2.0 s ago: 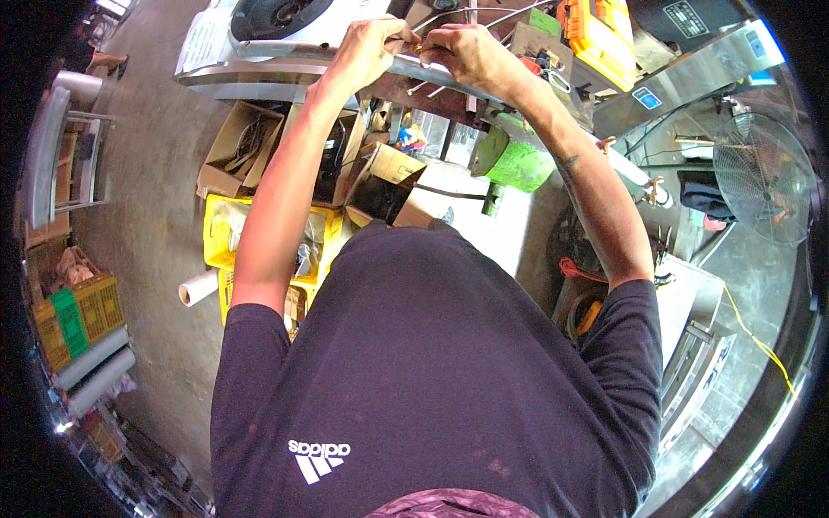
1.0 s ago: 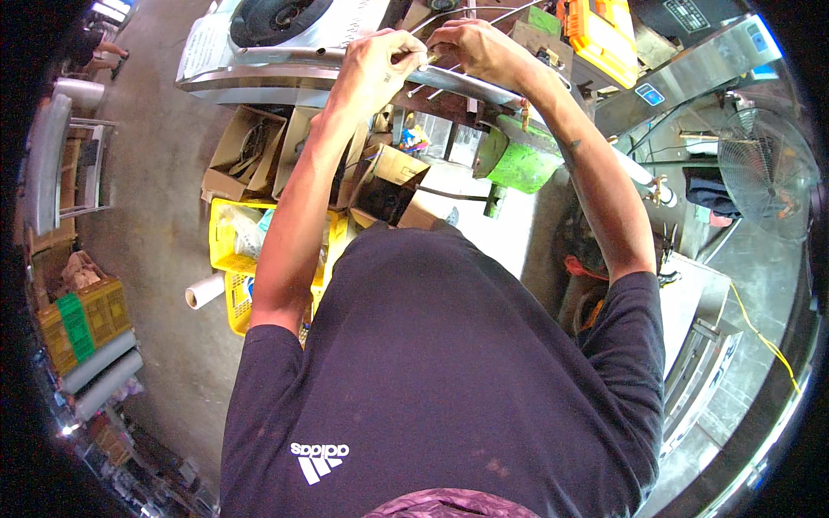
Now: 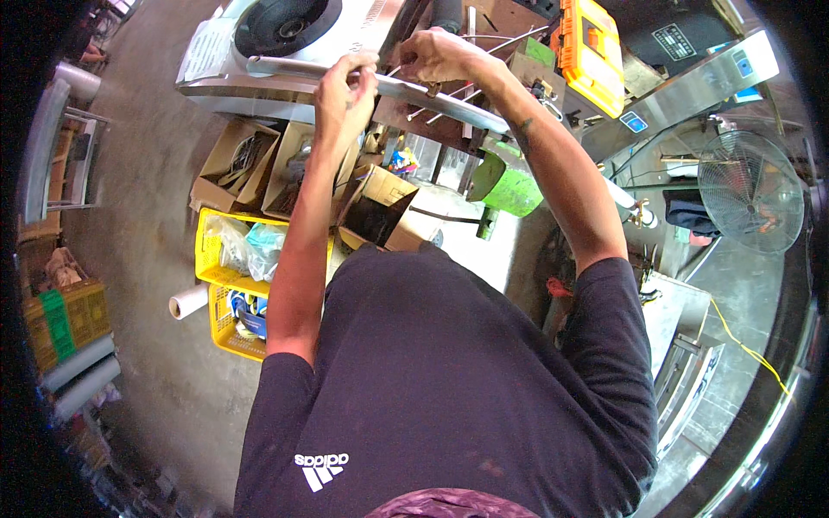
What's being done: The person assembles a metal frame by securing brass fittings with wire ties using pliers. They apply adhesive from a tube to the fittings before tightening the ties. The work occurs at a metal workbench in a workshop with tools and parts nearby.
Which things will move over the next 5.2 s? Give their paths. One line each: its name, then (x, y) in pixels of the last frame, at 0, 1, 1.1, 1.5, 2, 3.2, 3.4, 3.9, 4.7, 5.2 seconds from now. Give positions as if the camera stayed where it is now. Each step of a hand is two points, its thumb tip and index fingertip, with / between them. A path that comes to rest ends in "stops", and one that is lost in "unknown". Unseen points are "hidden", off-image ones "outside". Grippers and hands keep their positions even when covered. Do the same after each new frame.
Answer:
brass valve fitting: (392, 70) (421, 79) (423, 80) (434, 83) (440, 98) hidden hidden (426, 90) (445, 91) (445, 91)
left hand: (368, 68)/(370, 59) (377, 78)/(377, 68) (365, 82)/(363, 76) (405, 91)/(404, 80) (431, 81)/(433, 74) (459, 93)/(421, 88) (446, 89)/(424, 89) (426, 93)/(421, 82) (352, 86)/(353, 79) (356, 275)/(351, 267)
right hand: (406, 75)/(408, 67) (403, 104)/(396, 94) (400, 94)/(398, 84) (429, 66)/(436, 61) (468, 118)/(466, 107) (410, 77)/(410, 70) (408, 74)/(412, 67) (427, 69)/(435, 65) (507, 280)/(500, 290) (619, 315)/(617, 316)

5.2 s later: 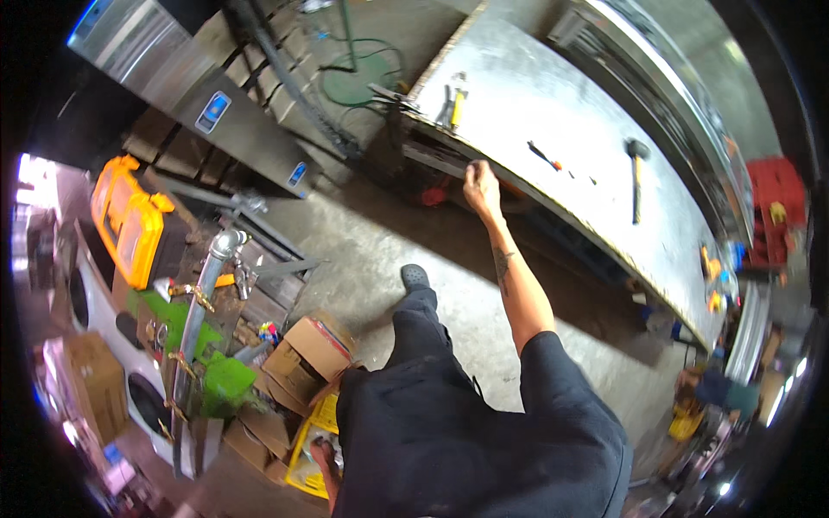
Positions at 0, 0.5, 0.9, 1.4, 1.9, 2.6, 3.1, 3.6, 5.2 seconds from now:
yellow-handled locking pliers: (453, 104) (453, 104) (464, 131) (334, 407) (237, 500) (178, 477) (176, 483) (173, 483) (168, 494)
left hand: (320, 439)/(317, 435) (370, 430)/(363, 426) (390, 440)/(379, 436) (354, 421)/(346, 410) (287, 468)/(273, 459) (217, 470)/(211, 461) (200, 464)/(203, 454) (197, 464)/(200, 455) (180, 469)/(192, 462)
right hand: (469, 165)/(472, 164) (456, 95)/(476, 100) (457, 139)/(460, 142) (354, 374)/(352, 357) (262, 464)/(257, 439) (202, 453)/(202, 453) (192, 452)/(193, 444) (190, 450)/(191, 443) (177, 452)/(180, 457)

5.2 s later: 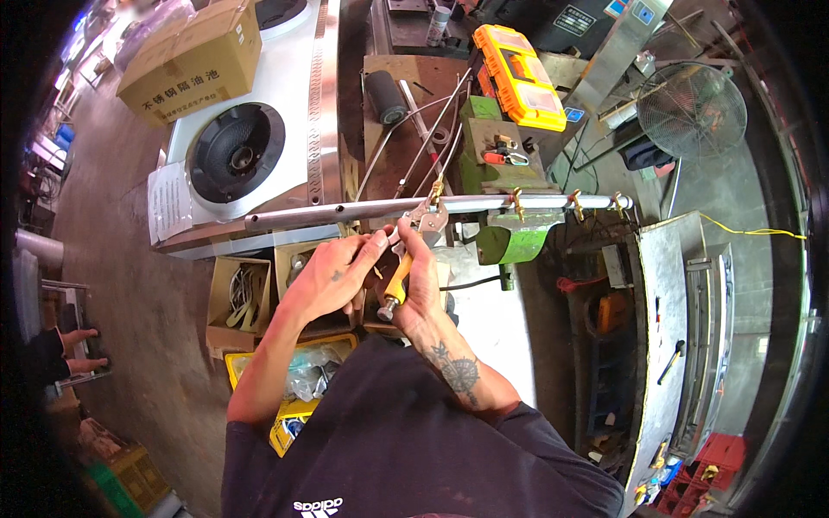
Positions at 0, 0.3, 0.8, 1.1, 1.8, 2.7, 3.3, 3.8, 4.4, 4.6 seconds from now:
brass valve fitting: (437, 192) (437, 192) (437, 192) (437, 192) (440, 204) (382, 212) (414, 187) (429, 186) (436, 187) (442, 194)
yellow-handled locking pliers: (414, 238) (416, 231) (418, 226) (413, 231) (372, 190) (437, 174) (472, 215) (443, 219) (412, 217) (405, 203)
left hand: (377, 239)/(372, 252) (389, 211)/(399, 227) (389, 218)/(404, 236) (376, 260)/(368, 231) (287, 137)/(301, 145) (535, 138)/(515, 138) (562, 261)/(548, 260) (493, 324)/(464, 328) (307, 260)/(319, 249) (266, 178)/(295, 187)
right hand: (406, 223)/(390, 231) (403, 221)/(389, 224) (405, 223)/(395, 233) (410, 219)/(386, 232) (373, 250)/(355, 260) (506, 284)/(489, 285) (561, 241)/(550, 227) (441, 296)/(404, 273) (361, 263)/(354, 245) (349, 231)/(340, 185)

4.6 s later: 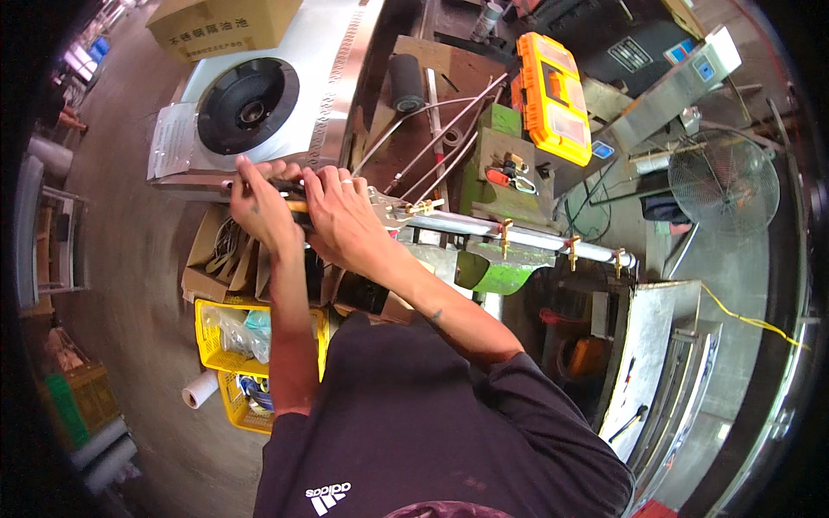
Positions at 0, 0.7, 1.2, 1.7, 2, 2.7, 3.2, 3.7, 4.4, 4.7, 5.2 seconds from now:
brass valve fitting: (426, 207) (375, 220) (366, 202) (394, 191) (401, 188) (419, 199) (411, 217) (405, 231) (381, 235) (384, 250) (376, 255)
yellow-handled locking pliers: (380, 210) (399, 157) (446, 192) (450, 240) (423, 237) (387, 233) (314, 168) (372, 167) (367, 161) (367, 169) (393, 173)
left hand: (242, 154)/(271, 167) (454, 86)/(434, 99) (556, 186)/(523, 192) (538, 314)/(507, 310) (478, 359)/(457, 348) (274, 268)/(295, 261) (273, 113)/(295, 135) (371, 70)/(371, 92) (387, 73)/(379, 89) (388, 76)/(381, 93) (440, 93)/(429, 111)
right hand: (315, 226)/(314, 177) (492, 294)/(490, 276) (522, 310)/(515, 302) (552, 278)/(550, 262) (451, 297)/(417, 275) (327, 264)/(328, 252) (309, 200)/(320, 168) (351, 136)/(361, 137) (544, 182)/(542, 175) (551, 203)/(549, 195) (555, 198)/(550, 194)

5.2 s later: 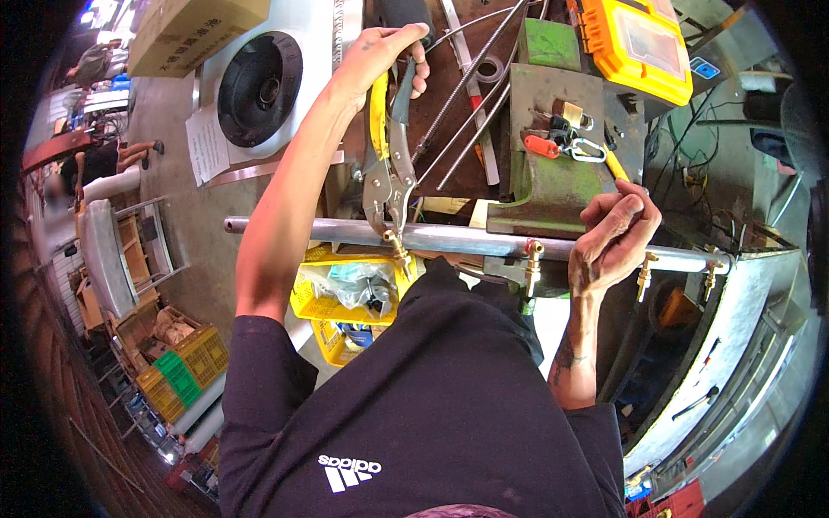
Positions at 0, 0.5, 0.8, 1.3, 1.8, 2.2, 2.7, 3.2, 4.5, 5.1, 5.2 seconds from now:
brass valve fitting: (399, 251) (394, 248) (399, 241) (432, 218) (418, 209) (406, 201) (399, 188) (398, 193) (414, 193) (422, 192) (427, 194)
yellow-handled locking pliers: (390, 162) (408, 158) (416, 149) (443, 155) (452, 162) (462, 168) (481, 190) (479, 207) (496, 196) (505, 174) (506, 167)
left hand: (428, 29)/(423, 58) (485, 32)/(472, 65) (495, 37)/(482, 67) (501, 76)/(452, 40) (522, 77)/(493, 40) (596, 154)/(583, 113) (623, 237)/(607, 210) (625, 266)/(645, 217) (269, 168)/(271, 167) (287, 164)/(297, 189) (287, 165)/(297, 189)
right hand: (627, 194)/(623, 180) (618, 187)/(616, 176) (617, 181)/(613, 170) (623, 179)/(616, 170) (622, 164)/(614, 156) (671, 184)/(649, 168) (662, 177)/(651, 151) (682, 186)/(653, 166) (659, 194)/(622, 196) (643, 138)/(621, 147) (641, 119)/(616, 130)

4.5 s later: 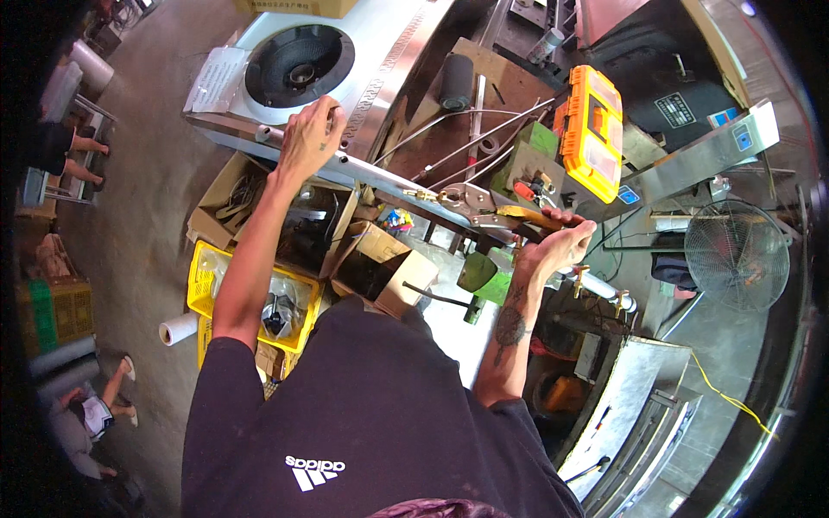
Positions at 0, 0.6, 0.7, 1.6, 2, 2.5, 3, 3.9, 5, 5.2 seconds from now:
yellow-handled locking pliers: (490, 211) (495, 203) (495, 200) (475, 164) (472, 156) (468, 154) (469, 153) (462, 154) (382, 60) (300, 106)
left hand: (342, 111)/(336, 114) (348, 121)/(330, 147) (348, 121)/(331, 147) (346, 120)/(332, 143) (348, 120)/(333, 144) (344, 120)/(331, 141) (344, 120)/(330, 144) (489, 117)/(475, 117) outside (266, 47)/(286, 41)
right hand: (595, 224)/(572, 223) (589, 197)/(575, 199) (589, 188)/(574, 191) (522, 89)/(516, 97) (506, 77)/(499, 84) (503, 79)/(492, 85) (514, 91)/(494, 92) (519, 104)/(499, 100) (509, 138)/(494, 160) (442, 217)/(427, 237)

